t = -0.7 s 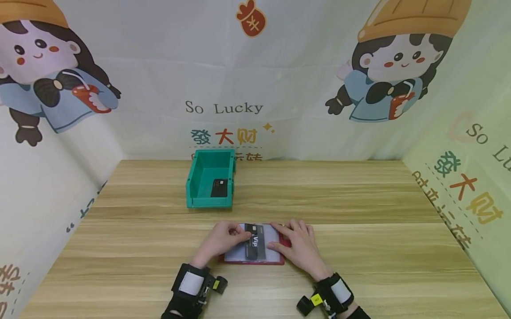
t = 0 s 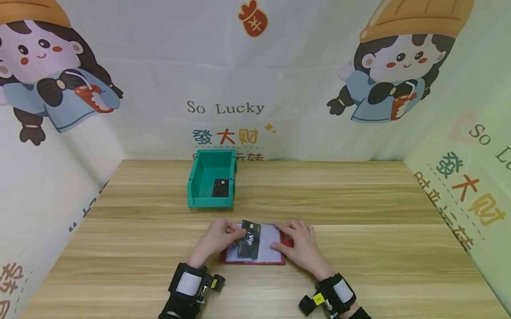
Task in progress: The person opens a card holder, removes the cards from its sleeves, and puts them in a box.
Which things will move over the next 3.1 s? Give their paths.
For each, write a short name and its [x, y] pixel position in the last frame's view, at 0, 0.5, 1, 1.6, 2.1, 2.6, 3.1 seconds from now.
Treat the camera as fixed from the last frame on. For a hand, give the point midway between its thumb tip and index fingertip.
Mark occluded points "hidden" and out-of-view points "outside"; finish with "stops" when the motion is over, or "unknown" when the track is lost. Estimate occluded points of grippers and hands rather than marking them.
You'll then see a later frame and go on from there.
black VIP card: [249, 239] [244, 230] [231, 205] [216, 186] stops
left hand: [238, 229] [232, 221] [217, 198] [205, 184] [208, 181] [214, 182] [214, 188]

